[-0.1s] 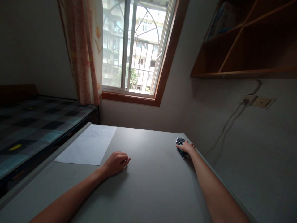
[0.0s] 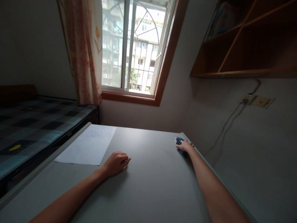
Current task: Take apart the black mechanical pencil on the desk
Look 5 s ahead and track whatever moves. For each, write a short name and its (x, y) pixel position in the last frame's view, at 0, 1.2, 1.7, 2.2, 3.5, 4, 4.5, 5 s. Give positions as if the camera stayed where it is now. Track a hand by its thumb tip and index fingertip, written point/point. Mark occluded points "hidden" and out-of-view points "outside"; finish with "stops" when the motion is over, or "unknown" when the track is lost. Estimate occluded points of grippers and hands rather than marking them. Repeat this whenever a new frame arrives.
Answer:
bunch of pens and pencils: (181, 144) (152, 133) (125, 139) (120, 144) (117, 146) (115, 146) (111, 143) (115, 144)
left hand: (130, 159)/(123, 166) (128, 153)/(130, 149) (127, 148)/(125, 136) (128, 148)/(128, 142) (122, 146)/(119, 139) (120, 143)/(116, 137) (118, 139)/(113, 134) (120, 145)/(117, 138)
right hand: (176, 146)/(186, 142) (148, 136)/(148, 133) (119, 145)/(122, 140) (117, 158)/(121, 145) (113, 138)/(113, 126) (114, 140)/(112, 126) (130, 141)/(133, 129) (119, 151)/(115, 146)

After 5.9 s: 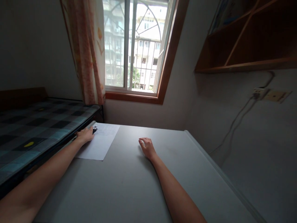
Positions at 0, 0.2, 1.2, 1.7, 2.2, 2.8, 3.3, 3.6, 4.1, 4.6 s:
bunch of pens and pencils: (90, 132) (92, 133) (89, 135) (87, 138) stops
left hand: (96, 134)/(93, 128) (99, 134)/(93, 129) (102, 133)/(95, 128) (132, 143)/(132, 140) (132, 150)/(131, 141) unknown
right hand: (140, 141)/(138, 140) (140, 141)/(138, 140) (138, 143)/(138, 143) (150, 138)/(151, 143) (148, 142)/(152, 136) (145, 146)/(150, 139) (145, 145)/(150, 139) unknown

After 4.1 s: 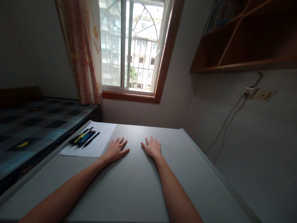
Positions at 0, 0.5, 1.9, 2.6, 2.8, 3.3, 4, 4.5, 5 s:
black mechanical pencil: (91, 139) (91, 139) (128, 142) (132, 137) stops
left hand: (129, 150)/(127, 141) (119, 141)/(119, 138) (127, 143)/(129, 138) (124, 138)/(124, 136) (123, 138)/(123, 136) (123, 137)/(123, 136) (123, 138)/(124, 138) (122, 137)/(123, 141) (122, 137)/(124, 140)
right hand: (142, 143)/(147, 138) (144, 141)/(145, 141) (135, 138)/(134, 139) (143, 137)/(142, 136) stops

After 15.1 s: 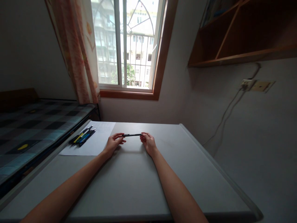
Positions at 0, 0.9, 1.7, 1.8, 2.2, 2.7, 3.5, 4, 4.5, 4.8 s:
left hand: (124, 137)/(124, 134) (124, 139)/(124, 136) (123, 136)/(124, 136) (123, 136)/(124, 137) (122, 135)/(123, 140) (122, 135)/(124, 139) (124, 138)/(124, 135) stops
right hand: (143, 134)/(142, 133) (143, 134)/(143, 134) (143, 134)/(143, 134) (143, 133)/(143, 134) (144, 132)/(144, 136) (143, 133)/(143, 135) (143, 134)/(142, 134) (143, 134)/(142, 134) (143, 133)/(142, 136) (143, 133)/(142, 140)

